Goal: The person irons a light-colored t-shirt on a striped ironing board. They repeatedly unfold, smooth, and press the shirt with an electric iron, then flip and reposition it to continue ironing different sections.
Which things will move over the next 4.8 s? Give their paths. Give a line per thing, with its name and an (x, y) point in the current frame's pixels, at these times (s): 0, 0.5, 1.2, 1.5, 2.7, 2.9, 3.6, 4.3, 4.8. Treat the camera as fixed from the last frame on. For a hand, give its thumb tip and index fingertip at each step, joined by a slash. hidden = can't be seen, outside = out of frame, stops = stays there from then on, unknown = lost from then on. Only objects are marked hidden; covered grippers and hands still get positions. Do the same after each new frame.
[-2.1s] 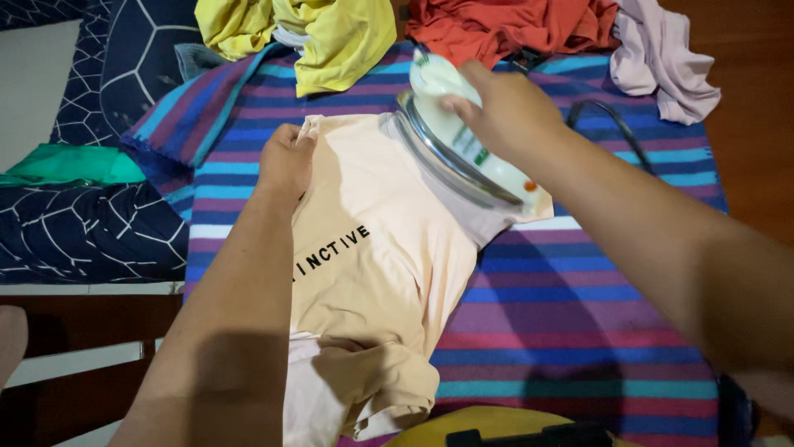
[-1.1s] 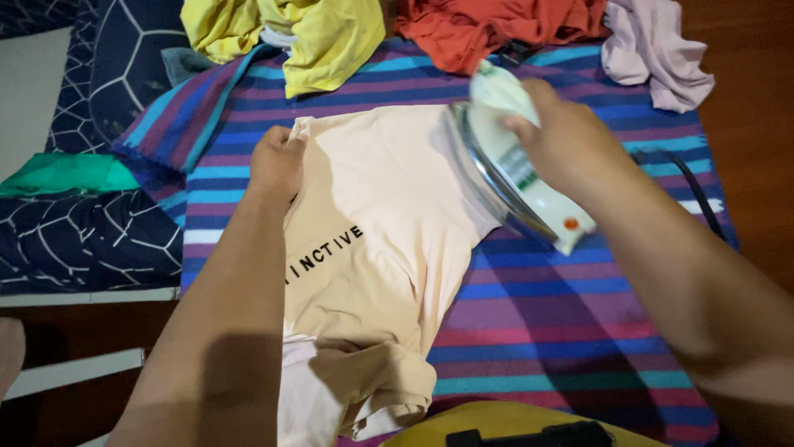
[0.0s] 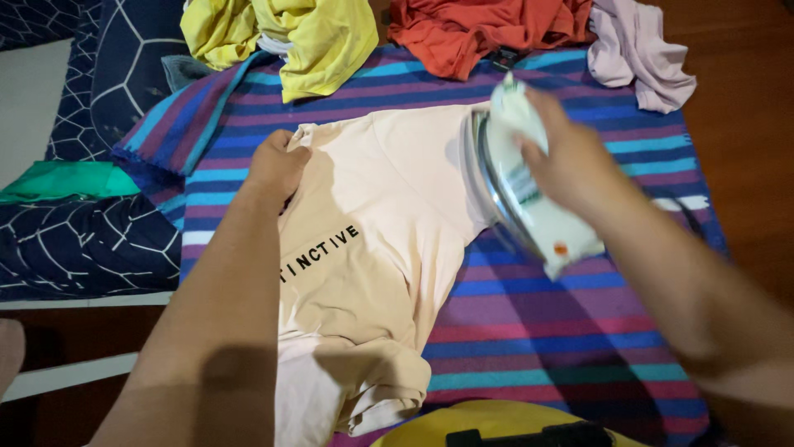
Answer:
white electric iron: (524, 184) (508, 196) (485, 180) (492, 187) (428, 147) (467, 151) (501, 189) (474, 172) (558, 176)
left hand: (308, 150)/(301, 144) (305, 146)/(300, 144) (300, 140)/(297, 152) stops
right hand: (518, 142)/(531, 90) (493, 167)/(495, 117) (466, 153)/(466, 103) (475, 173)/(469, 125) (404, 124)/(398, 79) (441, 120)/(445, 72) (481, 166)/(482, 116) (452, 144)/(453, 95) (556, 133)/(579, 91)

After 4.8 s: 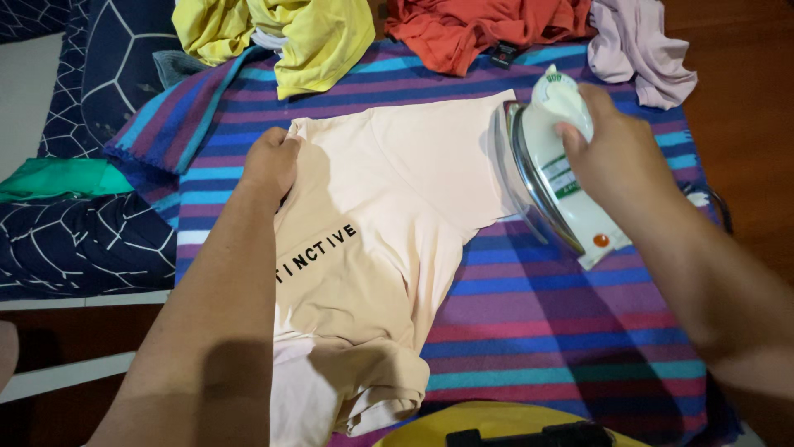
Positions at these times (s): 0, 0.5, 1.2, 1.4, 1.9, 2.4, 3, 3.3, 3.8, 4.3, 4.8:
white electric iron: (561, 174) (549, 139) (528, 177) (512, 145) (483, 163) (441, 143) (517, 208) (515, 204) (458, 156) (454, 156) (437, 151)
right hand: (559, 131)/(582, 87) (541, 89)/(565, 46) (524, 136)/(544, 90) (502, 99)/(522, 54) (464, 144)/(456, 96) (417, 112)/(420, 64) (505, 182)/(511, 133) (503, 179)/(510, 129) (436, 121)/(443, 77) (429, 125)/(432, 76) (411, 134)/(407, 86)

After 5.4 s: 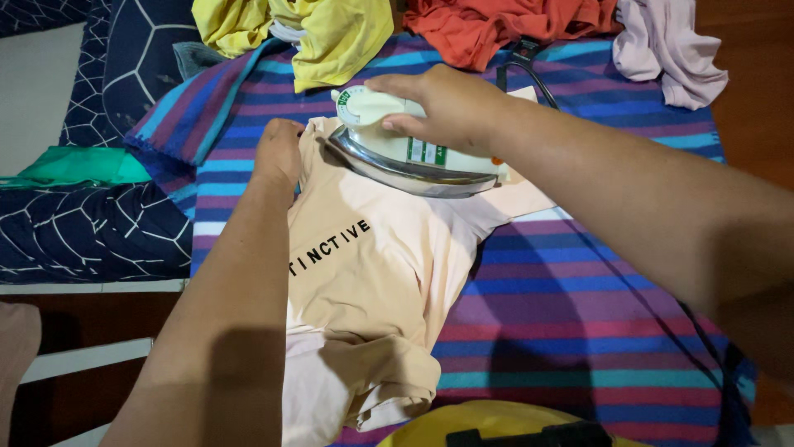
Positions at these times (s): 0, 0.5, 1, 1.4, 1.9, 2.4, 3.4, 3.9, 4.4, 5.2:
white electric iron: (413, 147) (413, 143) (500, 174) (542, 201) (511, 159) (628, 138) (770, 138) outside stops
pale pink t-shirt with black lettering: (370, 255) (371, 255) (368, 250) (367, 248) (367, 249) (369, 248) (379, 249) (384, 240) (406, 278) (391, 289)
left hand: (290, 124)/(303, 127) (296, 126)/(303, 129) (319, 139)/(306, 132) (322, 138)/(310, 130) (317, 141)/(306, 131) (320, 141)/(309, 132) (335, 150)/(320, 143) (366, 121)/(370, 110) (506, 171)/(517, 164) (423, 253)/(434, 232)
right hand: (389, 131)/(375, 85) (383, 116)/(378, 70) (481, 142)/(484, 90) (524, 170)/(526, 118) (491, 114)/(509, 65) (632, 84)/(658, 50) (751, 167)/(784, 147) (679, 233)/(697, 229) (525, 169)/(524, 141) (563, 163)/(546, 149)

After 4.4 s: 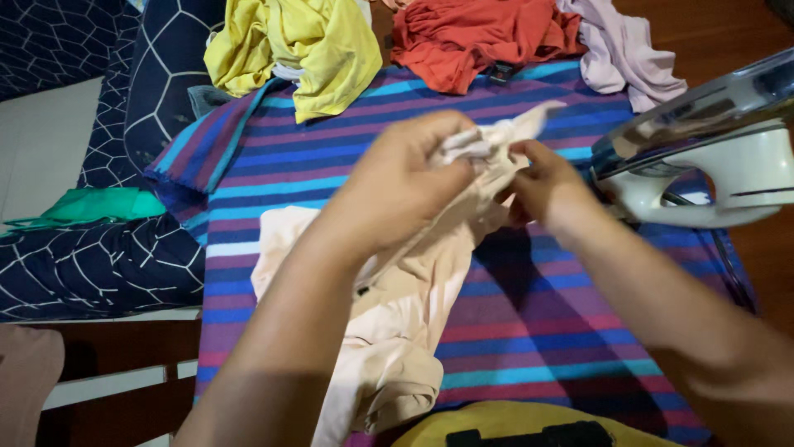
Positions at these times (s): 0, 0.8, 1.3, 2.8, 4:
white electric iron: (701, 151) (701, 151) (701, 151) (701, 151) (696, 122)
pale pink t-shirt with black lettering: (403, 279) (390, 292) (347, 116) (378, 203) (379, 204)
left hand: (479, 166)/(488, 160) (417, 252)/(425, 233) (354, 90)/(355, 87) (447, 263)/(455, 238) (328, 259)/(293, 243)
right hand: (506, 177)/(504, 153) (540, 169)/(523, 158) (524, 67)/(526, 68) (461, 250)/(450, 224) (672, 167)/(688, 159)

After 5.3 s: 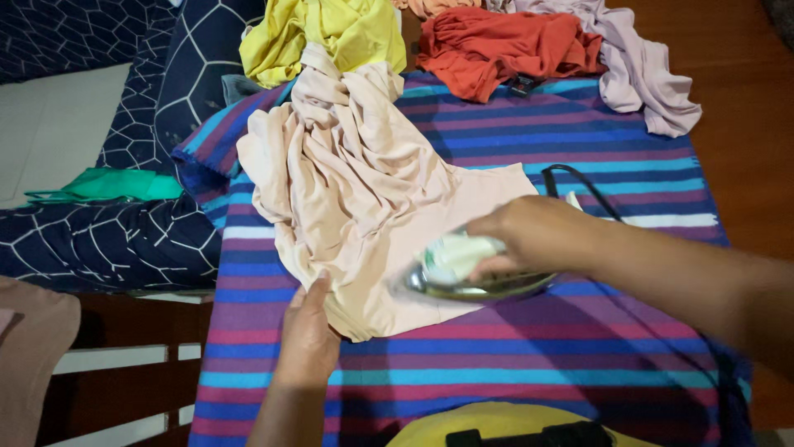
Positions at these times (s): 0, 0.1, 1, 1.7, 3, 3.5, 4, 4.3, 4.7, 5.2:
white electric iron: (478, 263) (477, 273) (420, 270) (520, 265) (496, 262) (527, 201) (570, 277) (546, 240) (511, 221) (478, 275)
left hand: (323, 276)/(332, 261) (303, 271)/(315, 257) (281, 288)/(293, 276) (377, 292)/(377, 260) (433, 319)/(420, 278) (432, 322)/(421, 281) (432, 320)/(421, 282) (434, 321)/(423, 282) (418, 334)/(415, 295) (371, 340)/(372, 330)
right hand: (478, 282)/(472, 239) (483, 292)/(479, 252) (404, 286)/(409, 245) (516, 260)/(529, 223) (490, 262)/(504, 203) (523, 187)/(513, 130) (567, 278)/(552, 216) (546, 237)/(543, 178) (517, 213)/(514, 159) (486, 289)/(454, 249)

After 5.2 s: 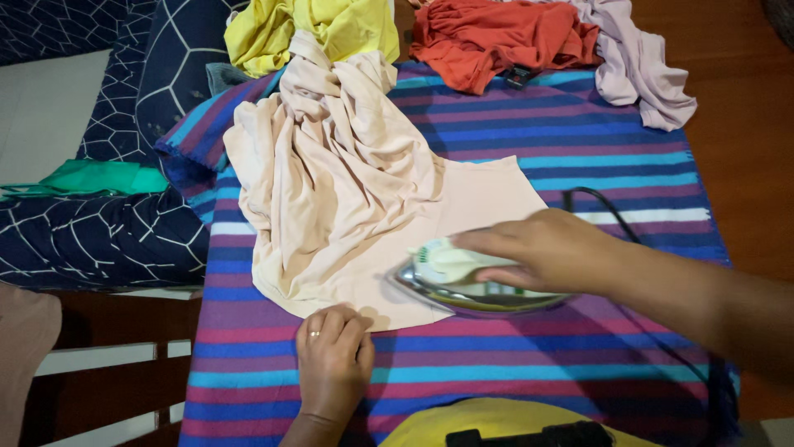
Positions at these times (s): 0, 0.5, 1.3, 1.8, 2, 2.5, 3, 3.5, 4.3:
white electric iron: (478, 278) (394, 269) (397, 298) (435, 316) (463, 319) (389, 297) (414, 306) (521, 278) (499, 245)
left hand: (366, 333)/(366, 323) (318, 321)/(311, 308) (305, 315)/(298, 300) (301, 317)/(292, 298) (301, 319)/(293, 301) (302, 317)/(295, 299) (308, 313)/(298, 300) (371, 322)/(361, 291) (382, 320)/(377, 290)
right hand: (483, 283)/(451, 242) (379, 272)/(348, 228) (388, 305)/(359, 254) (437, 336)/(396, 283) (471, 343)/(431, 292) (379, 301)/(350, 254) (411, 320)/(374, 271) (509, 260)/(510, 205) (491, 215)/(504, 160)

